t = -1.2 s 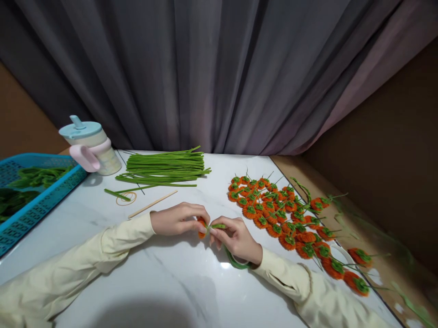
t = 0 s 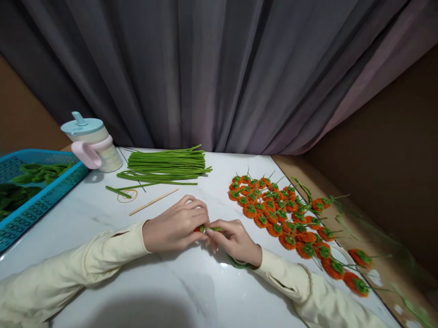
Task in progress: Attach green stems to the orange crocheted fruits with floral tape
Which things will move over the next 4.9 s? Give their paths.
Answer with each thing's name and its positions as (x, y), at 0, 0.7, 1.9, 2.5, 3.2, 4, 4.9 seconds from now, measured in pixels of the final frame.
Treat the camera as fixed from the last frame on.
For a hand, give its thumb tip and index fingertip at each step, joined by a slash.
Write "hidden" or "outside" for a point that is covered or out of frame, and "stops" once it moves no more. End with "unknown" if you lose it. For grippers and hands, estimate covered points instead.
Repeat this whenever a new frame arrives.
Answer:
orange crocheted fruit with green stem: (200, 230) (193, 240) (198, 233) (199, 232) (196, 229) stops
left hand: (209, 235)/(206, 233) (197, 253)/(199, 244) (202, 240)/(202, 235) (208, 228)/(199, 240) (200, 239)/(202, 239) (204, 225)/(198, 235) (193, 237)/(197, 241)
right hand: (208, 231)/(206, 239) (209, 244)/(201, 248) (215, 239)/(206, 236) (210, 242)/(205, 239) (206, 238)/(205, 245) (207, 240)/(203, 243) (204, 242)/(201, 247)

